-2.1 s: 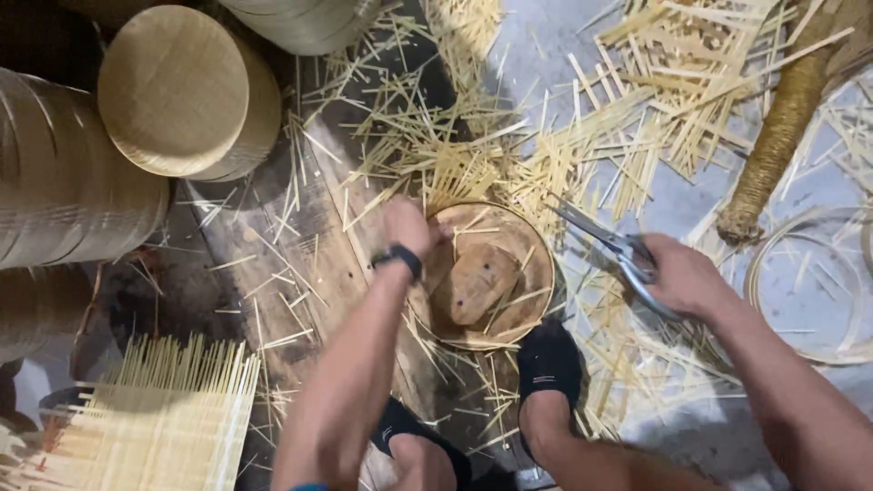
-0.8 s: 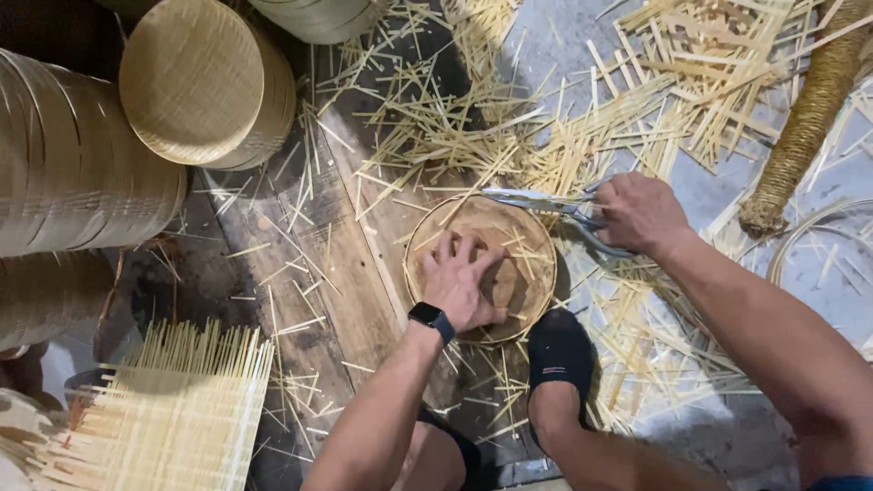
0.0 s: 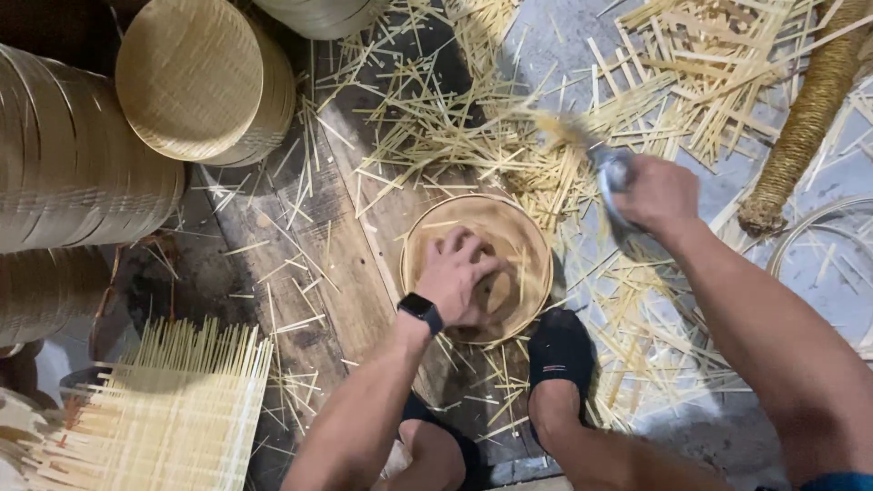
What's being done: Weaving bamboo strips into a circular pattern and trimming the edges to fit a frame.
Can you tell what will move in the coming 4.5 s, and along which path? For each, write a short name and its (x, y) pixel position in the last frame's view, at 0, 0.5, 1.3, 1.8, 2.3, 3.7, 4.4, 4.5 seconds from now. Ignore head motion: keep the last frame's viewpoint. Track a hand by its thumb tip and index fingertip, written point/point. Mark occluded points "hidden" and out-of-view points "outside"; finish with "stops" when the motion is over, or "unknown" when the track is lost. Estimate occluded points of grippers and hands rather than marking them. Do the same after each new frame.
metal scissors: (604, 164) (674, 144) stops
round wooden mold with handle: (479, 270) (496, 282) (492, 281) (498, 260) (483, 264) (667, 215) (676, 217) (678, 216)
round woven bamboo tray: (479, 270) (494, 281) (492, 278) (497, 258) (477, 260) (453, 199) (199, 73) (206, 74)
left hand: (492, 329)/(507, 267) (477, 200)/(469, 210) (423, 265)/(419, 266) (471, 324)/(471, 323) (438, 314)/(440, 311) (431, 290)/(449, 269) (243, 158)/(238, 126) (250, 160)/(244, 126)
right hand: (606, 191)/(615, 168) (540, 237)/(545, 234) (561, 282)/(562, 282) (556, 291)/(552, 289) (511, 306)/(546, 211) (640, 220)/(721, 181) (651, 226)/(730, 190) (652, 225)/(732, 187)

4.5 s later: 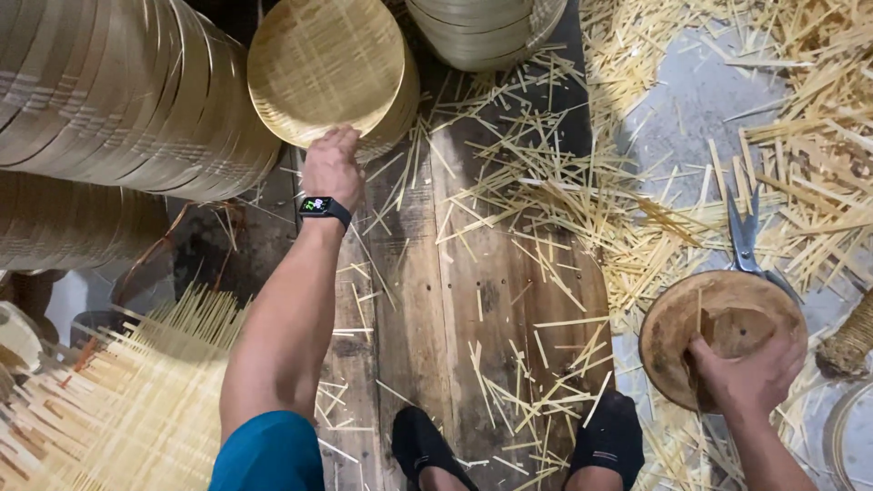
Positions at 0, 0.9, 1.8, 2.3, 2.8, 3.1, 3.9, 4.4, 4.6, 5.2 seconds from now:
round wooden mold with handle: (723, 340) (522, 301) hidden hidden hidden hidden hidden hidden hidden hidden
round woven bamboo tray: (327, 71) (332, 93) stops
woven bamboo mat: (130, 416) (130, 416) (517, 320) (526, 308) (537, 303) (543, 291) (532, 309) stops
thin bamboo hoop: hidden hidden hidden hidden hidden hidden outside (802, 324) (705, 367) (608, 389)
left hand: (348, 161)/(356, 130) (379, 323)/(365, 295) (521, 425)/(543, 403) (495, 352)/(465, 312) (503, 348)/(469, 309) (525, 389)/(555, 337) (537, 401)/(560, 338) (586, 344)/(629, 330) (540, 313)/(562, 329) (496, 304)/(505, 329)
right hand: (697, 340)/(780, 329) (596, 312)/(593, 296) (642, 343)/(632, 335) (644, 332)/(642, 317) (597, 355)/(622, 328) (611, 354)/(636, 331) outside outside outside/(847, 372) (753, 352)/(734, 374)

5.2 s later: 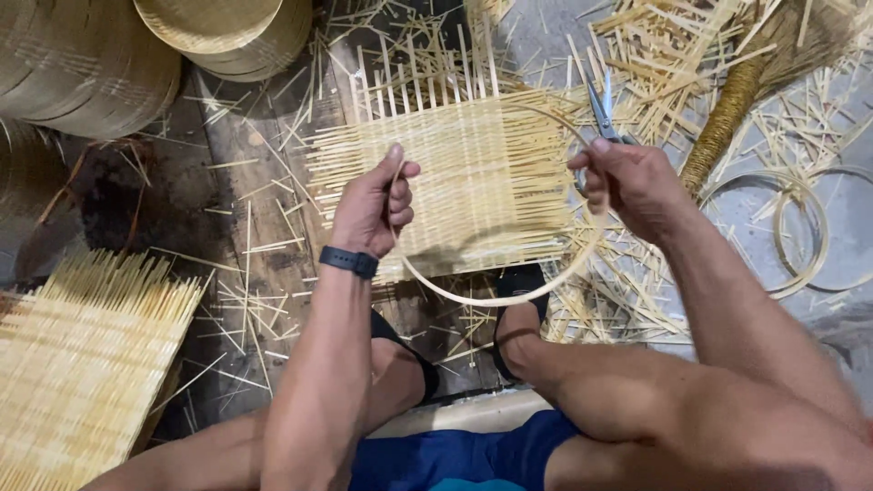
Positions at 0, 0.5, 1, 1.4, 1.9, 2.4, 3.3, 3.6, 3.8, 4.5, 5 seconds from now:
round wooden mold with handle: hidden hidden hidden hidden hidden hidden hidden hidden hidden (466, 141) (451, 176)
woven bamboo mat: (443, 177) (443, 177) (443, 177) (443, 177) (443, 177) (450, 173) (442, 177) (443, 189) (441, 187) (467, 133) (453, 174)
thin bamboo hoop: (498, 205) (447, 181) (441, 204) (443, 200) (446, 202) (457, 193) (442, 182) (443, 193) (441, 192) (466, 134) (451, 176)
left hand: (396, 150)/(407, 174) (365, 197)/(358, 183) (367, 216)/(360, 207) (372, 211)/(361, 202) (370, 207)/(362, 203) (439, 122)/(433, 99) (424, 100)/(418, 119) (428, 102)/(416, 125) (404, 111)/(403, 131) (447, 119)/(416, 115) (430, 190)/(401, 159)
right hand: (594, 142)/(586, 168) (523, 162)/(532, 155) (511, 177)/(517, 169) (511, 175)/(517, 165) (516, 177)/(520, 169) (420, 275)/(419, 218) (450, 106)/(449, 107) (468, 112)/(474, 135) (469, 118)/(479, 140) (656, 153)/(664, 163) (587, 177)/(622, 162)

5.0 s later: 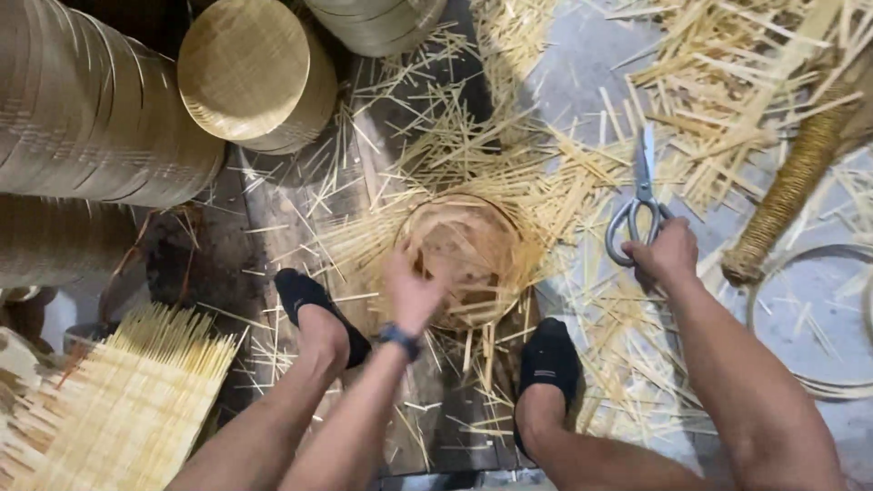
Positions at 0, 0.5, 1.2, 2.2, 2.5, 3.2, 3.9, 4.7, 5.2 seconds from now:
metal scissors: (644, 200) (610, 263) (546, 230) (557, 236) (534, 224) (529, 226) (521, 230) (541, 235) (532, 231)
round wooden mold with handle: (464, 255) (467, 258) (469, 268) (470, 272) (468, 273) (470, 281) (465, 284) stops
woven bamboo mat: (464, 255) (467, 258) (469, 268) (470, 272) (468, 273) (470, 282) (465, 284) stops
thin bamboo hoop: (464, 255) (467, 258) (469, 268) (470, 272) (468, 273) (470, 281) (465, 284) stops
left hand: (442, 270)/(411, 240) (481, 292)/(486, 225) (481, 294)/(475, 227) (503, 292)/(435, 256) (501, 290)/(465, 246) (474, 324)/(491, 261) (473, 316)/(459, 247) (498, 300)/(473, 250) (482, 322)/(496, 262)
right hand: (626, 243)/(670, 225) (598, 276)/(617, 258) (550, 247)/(582, 236) (576, 255)/(593, 236) (568, 245)/(576, 228) (567, 240)/(576, 235) (552, 233)/(558, 220) (558, 247)/(568, 236) (567, 244)/(572, 245)

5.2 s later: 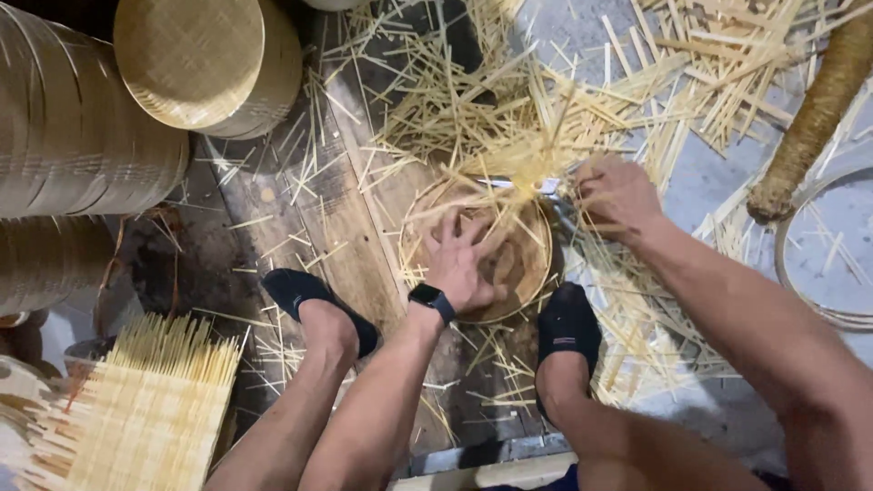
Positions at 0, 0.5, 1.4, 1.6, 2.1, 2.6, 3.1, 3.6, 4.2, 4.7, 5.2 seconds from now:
metal scissors: (548, 188) (576, 188) (643, 152) (698, 127) (693, 115) stops
round wooden mold with handle: (479, 251) (479, 253) (489, 259) (496, 260) (507, 255) (500, 257) (501, 241) (506, 217) (594, 239) (675, 243) (672, 232)
woven bamboo mat: (479, 251) (480, 253) (489, 259) (496, 259) (508, 255) (501, 258) (502, 242) (503, 219) (468, 238) (459, 233) (253, 64)
thin bamboo hoop: (479, 251) (480, 253) (489, 259) (496, 259) (508, 255) (501, 258) (502, 242) (503, 219) (468, 238) (459, 233) (253, 64)
left hand: (505, 294)/(512, 228) (503, 293)/(504, 236) (505, 282)/(505, 224) (438, 186)/(435, 192) (488, 178)/(480, 178) (431, 245)/(432, 242) (467, 292)/(472, 286) (452, 269)/(454, 277) (389, 225)/(407, 220) (553, 257)/(523, 223) (291, 170)/(295, 138)
right hand: (589, 193)/(595, 195) (597, 196)/(602, 187) (641, 161)/(663, 157) (647, 188)/(698, 152) (560, 211)/(569, 209) (572, 255)/(570, 260) (564, 269)/(561, 273) (541, 263)/(592, 202) (637, 233)/(603, 214) (645, 252)/(719, 199) (646, 241)/(720, 181)

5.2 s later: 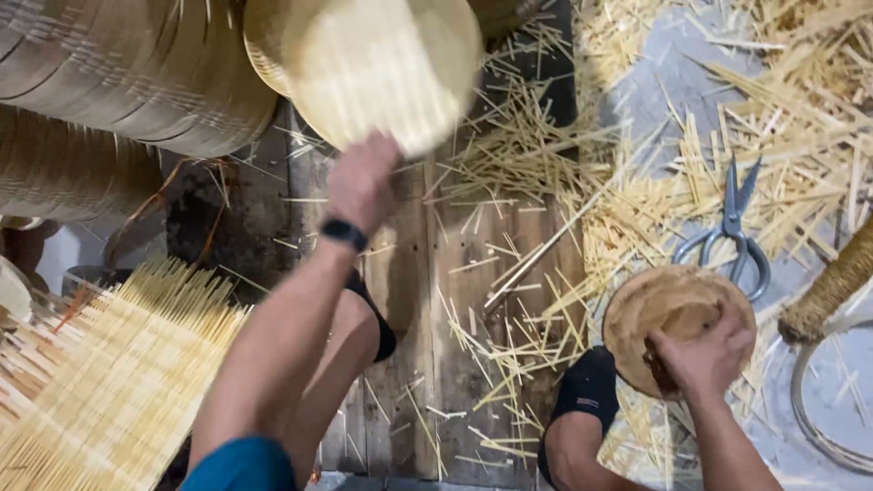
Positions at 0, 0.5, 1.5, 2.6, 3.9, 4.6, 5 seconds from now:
round wooden mold with handle: (677, 331) (674, 332) (529, 261) (510, 259) hidden hidden hidden
woven bamboo mat: (382, 65) (300, 31) (308, 30) stops
thin bamboo hoop: (382, 65) (300, 31) (308, 30) stops
woven bamboo mat: (120, 382) (120, 382) (120, 382) (313, 229) (492, 252) (479, 258) (479, 258)
thin bamboo hoop: hidden hidden hidden hidden hidden outside (573, 418)
left hand: (373, 165)/(390, 139) (331, 113)/(332, 81) (461, 240)/(457, 221) (383, 327)/(386, 356) (486, 322)/(514, 284) (498, 341)/(528, 295) (610, 240)/(636, 257)
right hand: (653, 332)/(729, 300) (650, 334)/(727, 301) (612, 262)/(585, 253) (620, 269)/(578, 265) (604, 273)/(603, 261) outside (668, 358)/(596, 343)

